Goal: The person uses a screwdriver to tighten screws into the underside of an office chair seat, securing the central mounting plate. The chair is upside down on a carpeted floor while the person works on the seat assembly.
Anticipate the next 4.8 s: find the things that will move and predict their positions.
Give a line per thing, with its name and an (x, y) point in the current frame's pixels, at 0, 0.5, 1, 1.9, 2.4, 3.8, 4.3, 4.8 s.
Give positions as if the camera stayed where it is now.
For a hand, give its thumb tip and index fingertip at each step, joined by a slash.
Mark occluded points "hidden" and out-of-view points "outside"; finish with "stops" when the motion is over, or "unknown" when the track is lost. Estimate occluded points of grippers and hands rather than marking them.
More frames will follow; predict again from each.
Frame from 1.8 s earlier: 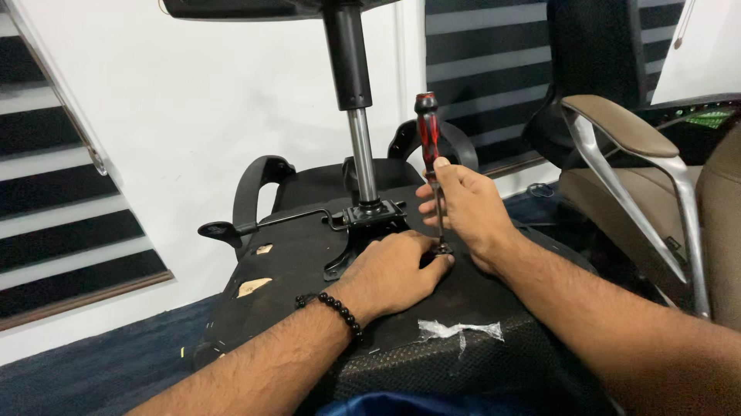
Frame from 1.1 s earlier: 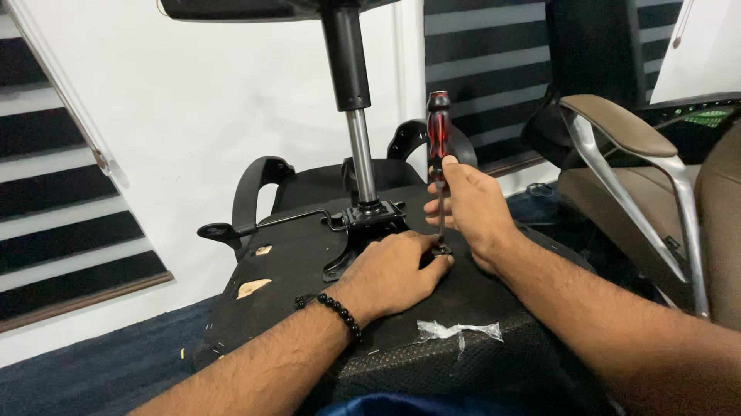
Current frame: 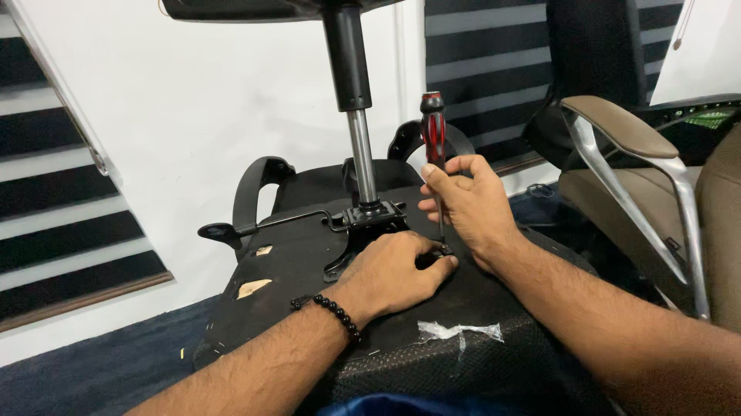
left hand: (452, 266)/(439, 266) (458, 267)/(446, 262) (455, 265)/(442, 262) (458, 268)/(443, 262) (455, 267)/(441, 262) (465, 271)/(449, 268) stops
right hand: (430, 170)/(443, 171) (429, 174)/(453, 168) (433, 167)/(425, 173) (430, 169)/(433, 171) (440, 165)/(428, 177) (431, 170)/(441, 172) (434, 168)/(449, 166) (441, 163)/(431, 175)

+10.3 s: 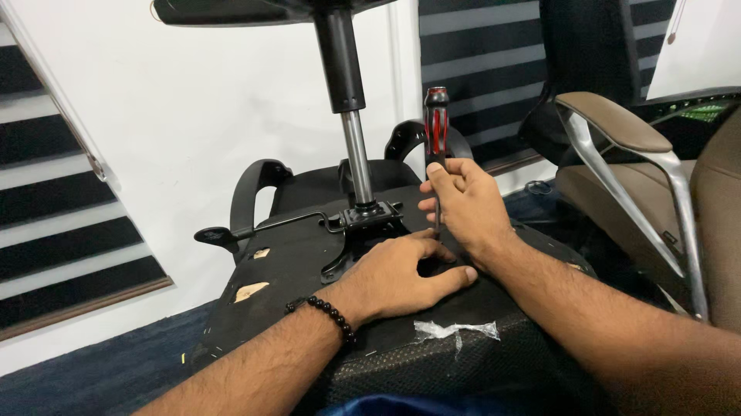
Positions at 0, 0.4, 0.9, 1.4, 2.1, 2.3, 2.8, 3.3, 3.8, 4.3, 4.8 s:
red and black screwdriver: (435, 157) (437, 156) (447, 156) (428, 158) (417, 163) (424, 160) (438, 154) (425, 160) (426, 159) (463, 146) (433, 168)
left hand: (471, 279)/(452, 272) (469, 279)/(453, 272) (470, 281)/(451, 277) (469, 281)/(448, 282) (464, 287)/(450, 261) (464, 287)/(454, 264) (464, 277)/(446, 276) (462, 283)/(443, 270) (467, 285)/(451, 265) (467, 278)/(447, 261) (467, 286)/(435, 251)
right hand: (433, 168)/(434, 171) (427, 169)/(442, 169) (446, 163)/(440, 171) (428, 171)/(432, 173) (411, 180)/(416, 179) (421, 175)/(425, 175) (435, 163)/(439, 163) (423, 171)/(418, 169) (427, 168)/(429, 167) (449, 154)/(469, 159) (412, 173)/(429, 168)

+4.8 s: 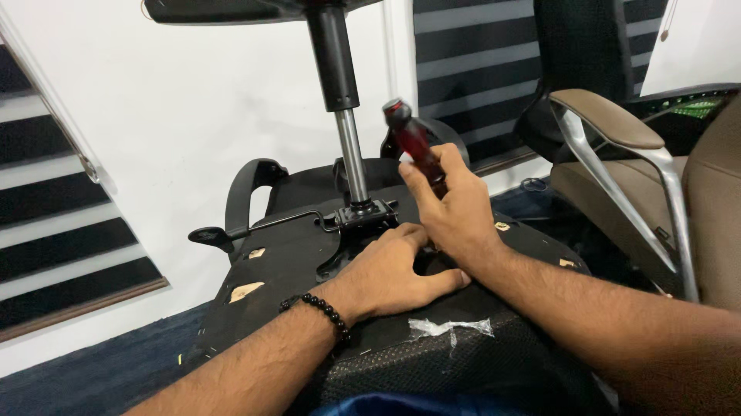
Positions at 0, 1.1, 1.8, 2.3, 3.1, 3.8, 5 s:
red and black screwdriver: (427, 165) (562, 150) (569, 172) (517, 212) (527, 225) (557, 139) (528, 162)
metal screw: hidden hidden hidden (419, 250) (398, 264) hidden (362, 274)
metal screw: (501, 225) (501, 225) (501, 225) (501, 225) (501, 225) (501, 225) (513, 242)
left hand: (462, 282)/(431, 248) (426, 245)/(429, 246) (430, 252)/(421, 254) (440, 253)/(427, 249) (419, 273)/(413, 260) (485, 259)/(466, 239) (504, 243)/(498, 237)
right hand: (406, 170)/(423, 165) (542, 143)/(534, 162) (550, 166)/(543, 181) (484, 213)/(480, 232) (507, 235)/(497, 232) (540, 129)/(527, 157) (500, 167)/(507, 175)

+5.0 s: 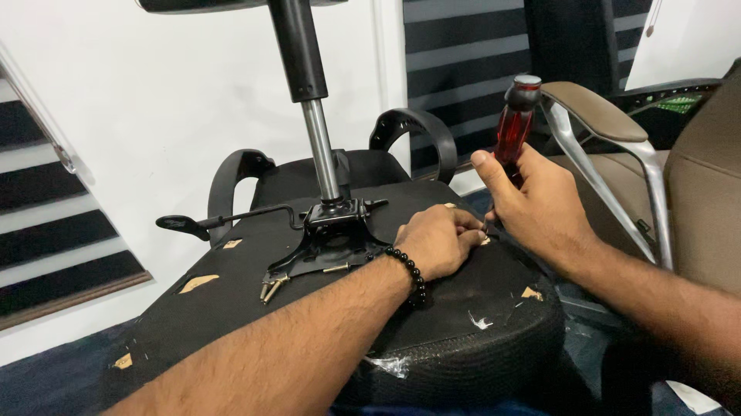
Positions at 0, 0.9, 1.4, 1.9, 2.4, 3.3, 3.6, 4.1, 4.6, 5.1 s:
red and black screwdriver: (507, 156) (513, 155) (517, 156) (482, 153) (484, 148) (495, 147) (499, 148) (492, 147) (483, 148) (485, 147)
right hand: (477, 161)/(487, 169) (484, 156)/(489, 168) (486, 156)/(494, 174) (467, 161)/(485, 167) (478, 153)/(465, 165) (496, 152)/(494, 162) (511, 147)/(494, 165) (493, 157)/(485, 165) (485, 162)/(483, 164) (488, 161)/(485, 163)

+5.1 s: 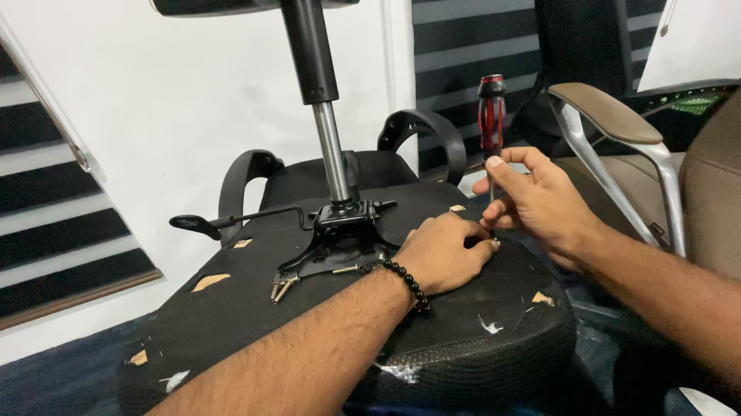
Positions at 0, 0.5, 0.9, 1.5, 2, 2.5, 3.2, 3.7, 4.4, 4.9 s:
red and black screwdriver: (492, 149) (498, 148) (498, 148) (488, 149) (476, 153) (484, 150) (495, 146) (510, 147) (518, 146) (507, 144)
right hand: (495, 163)/(492, 165) (498, 163)/(495, 166) (499, 166)/(502, 168) (496, 162)/(490, 175) (476, 188)/(482, 190) (488, 181)/(478, 193) (489, 180)/(482, 188) (498, 170)/(505, 170) (516, 151)/(512, 158) (504, 156)/(510, 159)

